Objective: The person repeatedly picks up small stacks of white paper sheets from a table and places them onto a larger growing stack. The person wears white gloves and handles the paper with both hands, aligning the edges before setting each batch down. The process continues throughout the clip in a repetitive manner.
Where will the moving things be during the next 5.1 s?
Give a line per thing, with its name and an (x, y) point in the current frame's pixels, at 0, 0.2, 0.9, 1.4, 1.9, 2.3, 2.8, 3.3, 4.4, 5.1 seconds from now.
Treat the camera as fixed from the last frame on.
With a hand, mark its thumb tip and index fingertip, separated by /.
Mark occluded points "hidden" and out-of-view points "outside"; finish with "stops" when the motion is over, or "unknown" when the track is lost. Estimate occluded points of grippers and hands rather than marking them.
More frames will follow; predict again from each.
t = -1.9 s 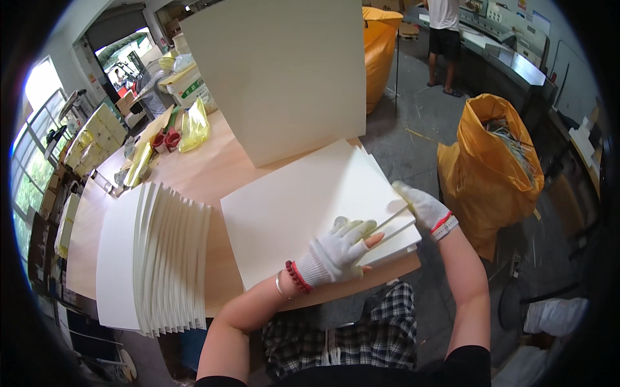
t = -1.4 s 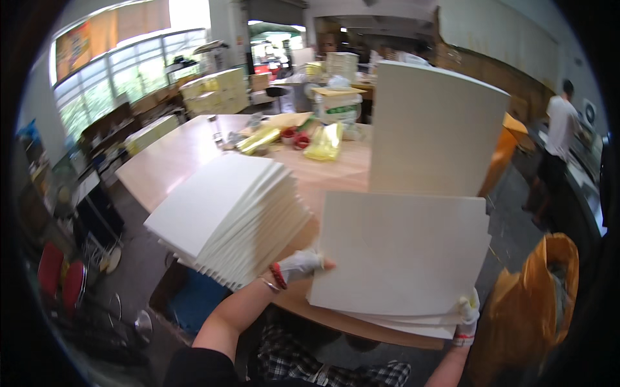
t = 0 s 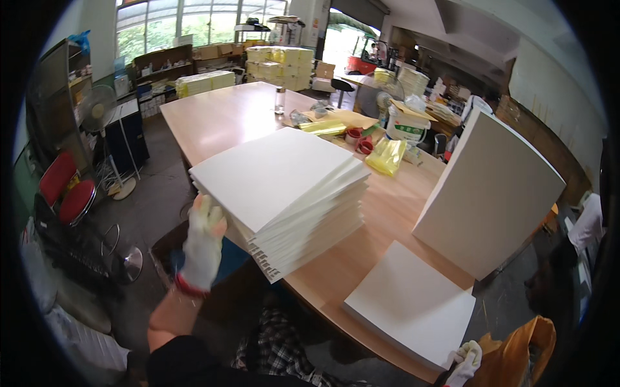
left hand: (217, 217)/(219, 199) (319, 316)/(332, 291) (419, 342)/(420, 338) (417, 345)/(435, 333) (417, 342)/(437, 334) (414, 345)/(431, 335) (415, 346)/(431, 338) (417, 339)/(438, 338) (418, 343)/(439, 339) (418, 346)/(439, 340)
right hand: (473, 341)/(469, 337) (456, 356)/(461, 349) (462, 332)/(462, 339) (464, 338)/(468, 334) (467, 335)/(464, 337) (466, 336)/(466, 337) (469, 334)/(466, 337) (467, 336)/(461, 343) (466, 338)/(467, 336) (467, 338)/(464, 342)

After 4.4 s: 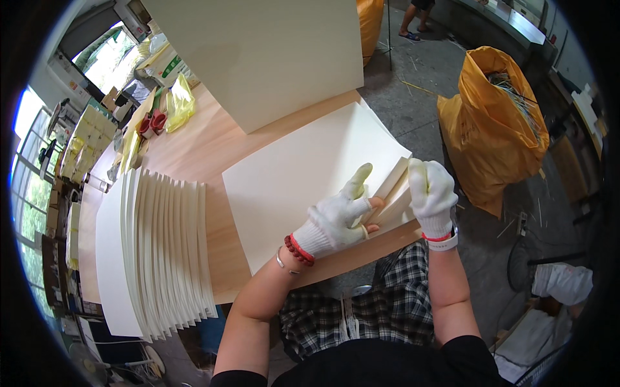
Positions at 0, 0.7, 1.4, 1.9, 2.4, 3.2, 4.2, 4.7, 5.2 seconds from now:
left hand: (369, 224)/(384, 200) (373, 226)/(385, 201) (372, 226)/(382, 204) (373, 223)/(383, 200) (376, 229)/(382, 200) (372, 223)/(385, 201) (366, 220)/(393, 200) (374, 227)/(383, 205) (372, 222)/(389, 185)
right hand: (414, 170)/(412, 166) (414, 169)/(416, 175) (417, 173)/(417, 174) (416, 176)/(419, 178) (419, 176)/(418, 174) (415, 177)/(413, 174) (410, 177)/(414, 185) (411, 175)/(416, 183) (421, 156)/(409, 164)

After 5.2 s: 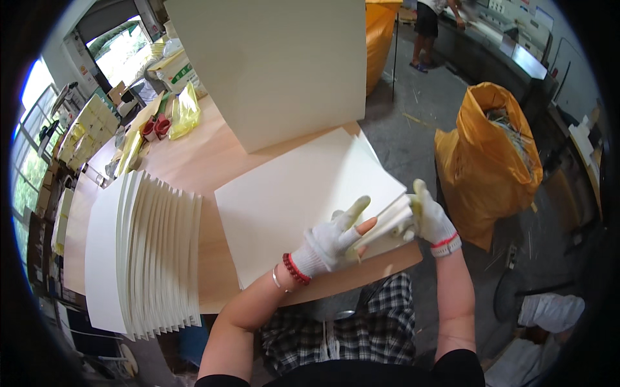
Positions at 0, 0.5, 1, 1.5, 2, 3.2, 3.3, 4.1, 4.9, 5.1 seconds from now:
batch of white paper sheets: (302, 201) (306, 192) (258, 234) (70, 253) (94, 247) stops
batch of white paper sheets: hidden hidden hidden (308, 210) (308, 210) (324, 211) (324, 210) (326, 205) stops
left hand: (359, 249)/(378, 216) (282, 223)/(264, 195) (221, 292)/(219, 274) (89, 313)/(88, 300) (113, 343)/(99, 338) (366, 249)/(365, 245) (366, 248)/(365, 244) (372, 253)/(379, 228) (369, 249)/(382, 227) (362, 247)/(382, 231)
right hand: (410, 189)/(398, 196) (392, 192)/(385, 177) (394, 166)/(391, 178) (389, 172)/(387, 183) (404, 180)/(397, 183) (404, 213)/(417, 219) (399, 210)/(413, 216) (411, 196)/(410, 190) (411, 199)/(412, 197) (409, 200)/(409, 196)

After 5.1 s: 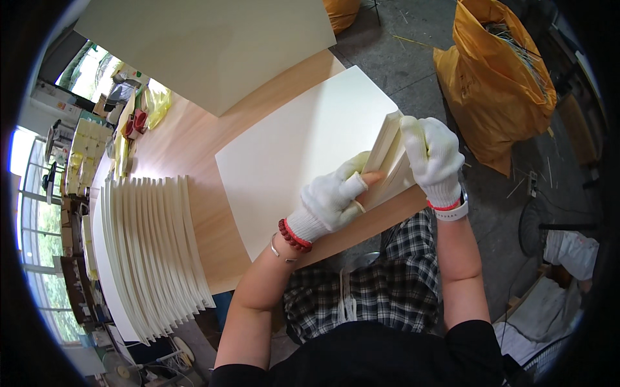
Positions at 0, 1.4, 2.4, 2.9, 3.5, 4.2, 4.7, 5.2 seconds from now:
left hand: (357, 196)/(378, 175) (363, 186)/(377, 161) (371, 198)/(377, 174) (363, 201)/(381, 174) (359, 192)/(382, 171) (356, 173)/(373, 159) (364, 185)/(387, 169) (362, 186)/(377, 167)
right hand: (404, 132)/(403, 127) (406, 135)/(409, 140) (404, 132)/(405, 133) (407, 138)/(406, 136) (404, 146)/(411, 150) (402, 134)/(406, 144) (421, 164)/(419, 168) (398, 151)/(414, 153)

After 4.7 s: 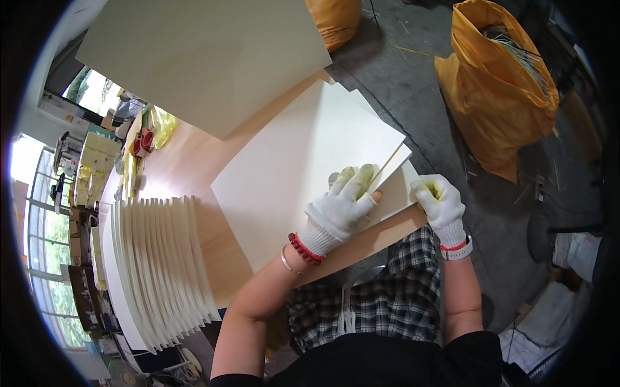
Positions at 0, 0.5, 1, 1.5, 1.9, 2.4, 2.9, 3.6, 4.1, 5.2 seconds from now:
left hand: (360, 205)/(380, 190) (357, 207)/(371, 189) (370, 219)/(364, 192) (356, 208)/(382, 185) (365, 218)/(375, 188) (358, 213)/(375, 189) (361, 214)/(375, 189) (360, 216)/(367, 190) (359, 209)/(371, 164) (245, 240)/(245, 216)
right hand: (416, 183)/(415, 186) (388, 174)/(406, 175) (399, 164)/(403, 170) (399, 166)/(405, 175) (396, 164)/(407, 177) (395, 165)/(404, 176) (397, 168)/(403, 176) (394, 168)/(401, 178) (420, 139)/(397, 174) (389, 133)/(378, 119)

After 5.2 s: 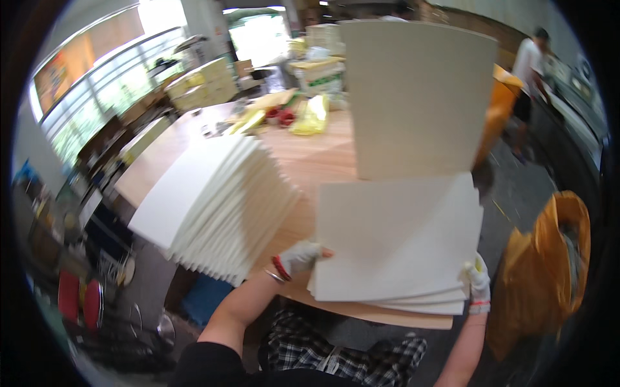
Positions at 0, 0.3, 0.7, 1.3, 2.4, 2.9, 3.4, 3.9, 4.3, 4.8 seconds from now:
batch of white paper sheets: (397, 240) (359, 241) (192, 161) (194, 178) (188, 186) stops
thin batch of white paper sheets: hidden hidden (404, 247) (424, 250) (432, 172) outside (425, 36) (421, 31) (419, 41) (425, 79)
tall block of stacked white paper: (417, 100) (417, 100) (417, 100) (417, 100) (417, 100) (417, 100) (417, 100) (417, 100) (417, 100) (428, 126)
left hand: (332, 254)/(341, 239) (292, 273)/(295, 246) (141, 218)/(149, 207) (150, 223)/(156, 213) (327, 205)/(336, 193) outside (345, 36)/(340, 31) (357, 42)/(348, 34) (330, 54)/(336, 49) (355, 130)/(364, 136)
right hand: (467, 262)/(465, 250) (475, 259)/(477, 255) (464, 271)/(460, 275) (479, 285)/(478, 276) (503, 223)/(500, 206) (499, 7)/(496, 12) (496, 42)/(500, 51) (499, 49)/(501, 47) (525, 74)/(510, 71) (475, 165)/(465, 165)

